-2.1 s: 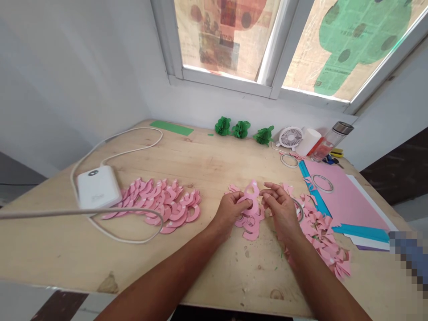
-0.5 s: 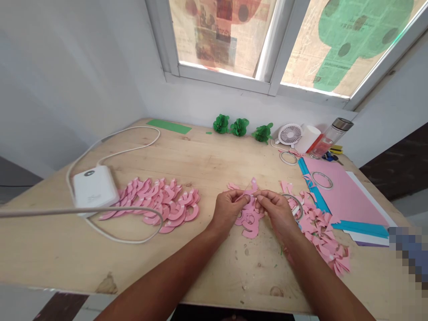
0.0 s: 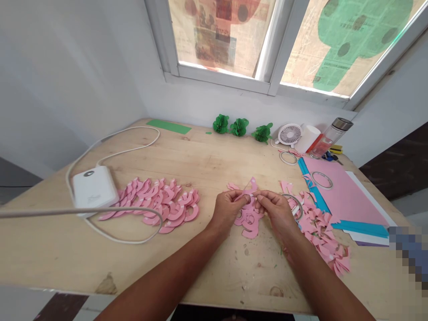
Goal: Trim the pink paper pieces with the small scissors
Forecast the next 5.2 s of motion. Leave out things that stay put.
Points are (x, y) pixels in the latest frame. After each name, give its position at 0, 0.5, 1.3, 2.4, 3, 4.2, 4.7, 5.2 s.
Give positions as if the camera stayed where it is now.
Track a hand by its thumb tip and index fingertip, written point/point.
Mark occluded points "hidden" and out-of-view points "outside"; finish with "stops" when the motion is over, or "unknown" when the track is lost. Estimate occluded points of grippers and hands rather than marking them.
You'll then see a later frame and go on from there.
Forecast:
small blue scissors: hidden hidden (295, 218) (295, 218) (295, 218) (286, 216) (282, 212) (282, 214)
curved pink paper piece: (251, 193) (252, 194) (248, 193) (254, 195) (254, 198) (252, 195) (252, 194) (210, 197)
left hand: (253, 198)/(251, 202) (252, 198)/(251, 202) (251, 197)/(248, 200) (257, 200)/(254, 202) (255, 198)/(252, 201) (253, 198)/(248, 201) (253, 197)/(248, 201) (207, 201)/(210, 202)
right hand: (256, 197)/(252, 196) (257, 197)/(253, 198) (254, 199)/(248, 195) (255, 198)/(256, 202) (255, 198)/(256, 202) (278, 198)/(277, 201) stops

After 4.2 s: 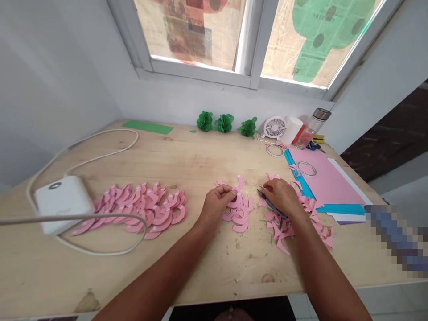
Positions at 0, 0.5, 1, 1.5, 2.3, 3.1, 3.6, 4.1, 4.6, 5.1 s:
small blue scissors: (273, 206) (269, 203) (269, 205) (270, 204) (253, 202) (247, 201) (247, 201) (246, 201) stops
curved pink paper piece: (238, 190) (237, 190) (192, 198) (185, 208) (174, 224) stops
left hand: (239, 193)/(235, 197) (238, 191)/(234, 196) (189, 200)/(193, 201) (167, 205)/(167, 193) (255, 194)/(254, 197) (250, 197)/(251, 203) (249, 197)/(250, 204) (248, 195)/(250, 202) stops
right hand: (265, 190)/(265, 193) (263, 190)/(264, 191) (263, 190)/(263, 192) (262, 185)/(264, 188) (256, 182)/(252, 186) (253, 188)/(254, 198) (254, 190)/(252, 197) (252, 189)/(252, 198) (253, 189)/(255, 198) (259, 187)/(256, 191)

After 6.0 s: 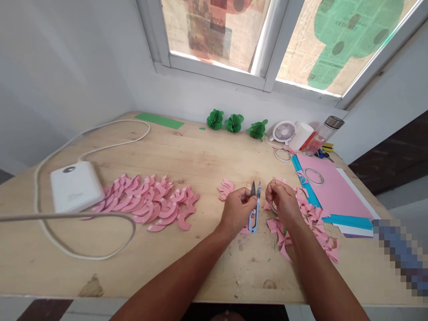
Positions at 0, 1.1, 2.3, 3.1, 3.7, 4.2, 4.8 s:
small blue scissors: (255, 207) (259, 205) (279, 211) stops
left hand: (257, 199)/(256, 203) (260, 196)/(262, 200) (233, 208)/(236, 210) (220, 219)/(223, 218) (223, 209)/(225, 207) (224, 209)/(226, 211) (248, 199)/(247, 198)
right hand: (270, 186)/(270, 195) (266, 185)/(261, 190) (277, 183)/(277, 187) (286, 180)/(282, 179) (350, 314)/outside (310, 292)/(305, 285) (301, 265)/(287, 264)

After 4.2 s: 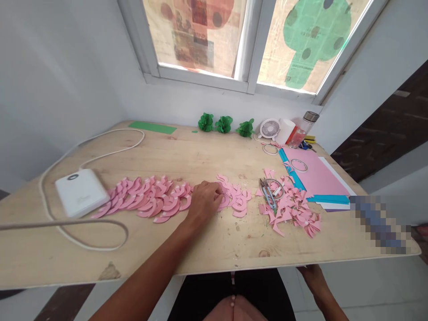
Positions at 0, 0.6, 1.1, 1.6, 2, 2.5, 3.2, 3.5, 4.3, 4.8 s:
curved pink paper piece: hidden (237, 183) (236, 183) (232, 190) stops
left hand: (219, 196)/(221, 198) (237, 183)/(237, 183) (236, 182)/(235, 181) (233, 179)/(232, 182) (233, 179)/(230, 182) (232, 179)/(229, 182) (229, 178)/(228, 182) (229, 178)/(228, 180) (232, 180)/(230, 182) (232, 181)/(230, 184)
right hand: (299, 260)/(296, 256) (281, 225)/(272, 229) (237, 177)/(238, 185) (232, 183)/(234, 191) stops

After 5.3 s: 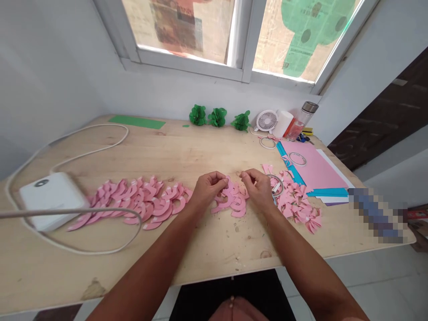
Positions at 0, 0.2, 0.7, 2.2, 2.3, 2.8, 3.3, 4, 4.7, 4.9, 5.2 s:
small blue scissors: (267, 192) (267, 192) (267, 192) (296, 172) (298, 171) (294, 174) (313, 174) (296, 172) (300, 174) (299, 173) (296, 170)
thin tape roll: (274, 185) (274, 185) (274, 185) (274, 185) (274, 185) (274, 185) (274, 185) (274, 185) (275, 185) (274, 181) (271, 173)
left hand: (231, 182)/(227, 184) (232, 185)/(227, 187) (229, 188)/(229, 190) (229, 180)/(227, 181) (229, 180)/(227, 181) (229, 180)/(228, 182) (231, 183)/(230, 185) (240, 191)/(243, 193) (275, 196)/(275, 197) (272, 191)/(275, 192) (269, 183)/(273, 185)
right hand: (244, 175)/(240, 180) (254, 168)/(249, 172) (273, 170)/(270, 171) (298, 167)/(300, 167) (301, 167)/(302, 167) (295, 169)/(296, 169) (324, 166)/(309, 162) (302, 162)/(289, 165) (306, 165)/(293, 166) (306, 166)/(292, 165) (301, 161)/(288, 161)

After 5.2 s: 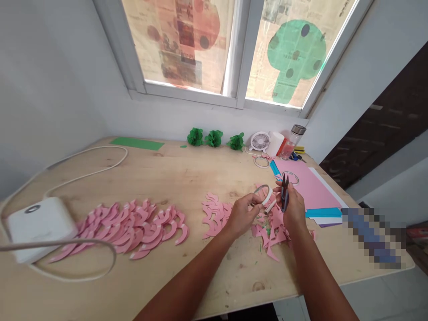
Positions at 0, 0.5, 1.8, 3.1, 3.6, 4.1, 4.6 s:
small blue scissors: (285, 193) (278, 187) (275, 191) (262, 192) stops
thin tape roll: (261, 196) (256, 195) (252, 194) (249, 196) stops
left hand: (261, 206)/(264, 207) (258, 205)/(260, 206) (252, 197)/(255, 194) stops
right hand: (290, 184)/(278, 183) (268, 188)/(268, 181) (278, 186)/(267, 182) (262, 191)/(256, 199) stops

